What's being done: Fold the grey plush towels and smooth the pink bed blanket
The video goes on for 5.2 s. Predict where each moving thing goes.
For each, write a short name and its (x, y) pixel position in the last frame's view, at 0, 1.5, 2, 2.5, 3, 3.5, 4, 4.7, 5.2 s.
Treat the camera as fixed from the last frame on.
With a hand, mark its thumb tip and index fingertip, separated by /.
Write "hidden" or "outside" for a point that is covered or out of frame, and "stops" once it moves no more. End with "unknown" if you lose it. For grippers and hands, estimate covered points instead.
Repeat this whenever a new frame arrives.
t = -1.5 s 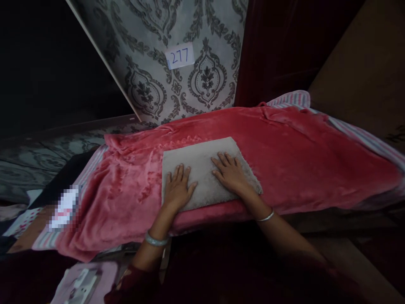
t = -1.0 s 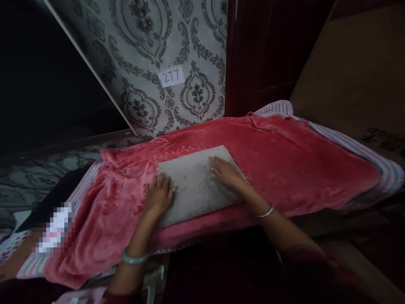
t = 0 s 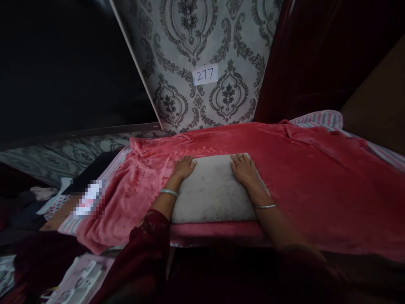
left hand: (196, 162)/(194, 158) (206, 195)/(203, 181) (244, 216)/(237, 191) (194, 214)/(188, 195) (235, 184)/(235, 170) (211, 182)/(205, 168) (200, 167)/(195, 160) (208, 166)/(205, 158) (184, 167)/(181, 158)
right hand: (232, 163)/(231, 156) (245, 169)/(241, 160) (252, 192)/(244, 181) (252, 193)/(244, 181) (240, 164)/(233, 157) (238, 169)/(232, 160) (235, 161)/(231, 153) (225, 162)/(225, 156) (226, 162)/(225, 156)

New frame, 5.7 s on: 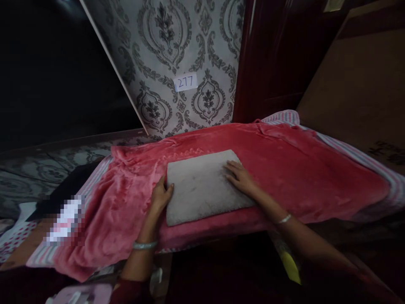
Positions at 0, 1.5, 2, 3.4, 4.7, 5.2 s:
folded grey plush towel: (206, 185) (207, 181) (209, 170) (206, 180) stops
left hand: (172, 184)/(166, 175) (170, 176)/(170, 173) (173, 157)/(172, 160) (171, 186)/(168, 172) (186, 191)/(178, 179) (205, 179)/(203, 166)
right hand: (226, 176)/(222, 167) (249, 170)/(243, 168) (238, 142)/(237, 148) (241, 196)/(232, 194) (211, 175)/(210, 164) (211, 176)/(209, 165)

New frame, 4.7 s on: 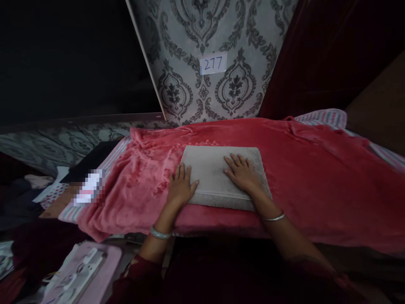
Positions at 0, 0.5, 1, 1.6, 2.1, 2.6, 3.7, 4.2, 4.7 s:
left hand: (196, 181)/(189, 168) (218, 173)/(217, 159) (218, 175)/(212, 161) (198, 173)/(194, 163) (203, 153)/(197, 146) (203, 152)/(199, 146) (221, 182)/(221, 168) (202, 185)/(198, 171) (192, 193)/(189, 177)
right hand: (224, 170)/(224, 158) (224, 171)/(224, 159) (225, 174)/(224, 161) (224, 174)/(224, 161) (226, 157)/(230, 149) (227, 157)/(231, 149) (225, 174)/(225, 162) (225, 174)/(226, 162) (227, 183)/(227, 170)

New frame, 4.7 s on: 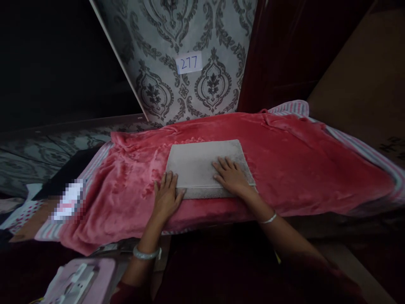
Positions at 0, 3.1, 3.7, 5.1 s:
right hand: (213, 176)/(212, 164) (232, 143)/(233, 137) (215, 153)/(214, 147) (224, 146)/(224, 142)

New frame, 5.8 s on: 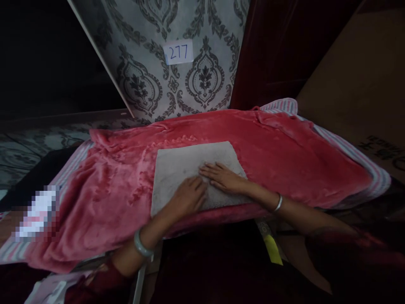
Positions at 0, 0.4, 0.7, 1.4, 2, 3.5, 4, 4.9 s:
left hand: (204, 192)/(207, 183) (207, 204)/(216, 190) (206, 204)/(216, 190) (207, 211)/(211, 195) (207, 212)/(213, 198) (180, 221)/(183, 207) (173, 221)/(176, 206) (193, 210)/(198, 197)
right hand: (208, 182)/(197, 172) (202, 165)/(194, 155) (201, 148)/(197, 144) (192, 181)/(181, 174) (189, 148)/(185, 143) (165, 186)/(156, 181) (157, 175)/(150, 170) (197, 186)/(188, 175)

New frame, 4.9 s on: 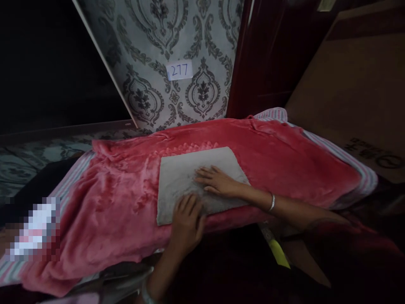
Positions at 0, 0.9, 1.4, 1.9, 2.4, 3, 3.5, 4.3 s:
left hand: (200, 215)/(204, 202) (227, 216)/(231, 196) (215, 203)/(220, 189) (180, 202)/(172, 187) (163, 188)/(155, 180) (168, 180)/(165, 183) (166, 175)/(163, 169) (164, 182)/(157, 174)
right hand: (202, 191)/(192, 181) (209, 151)/(205, 146) (216, 185)/(209, 174) (216, 185)/(209, 174) (240, 174)/(239, 163) (236, 171)/(231, 170) (234, 168)/(227, 162) (225, 145)/(216, 140)

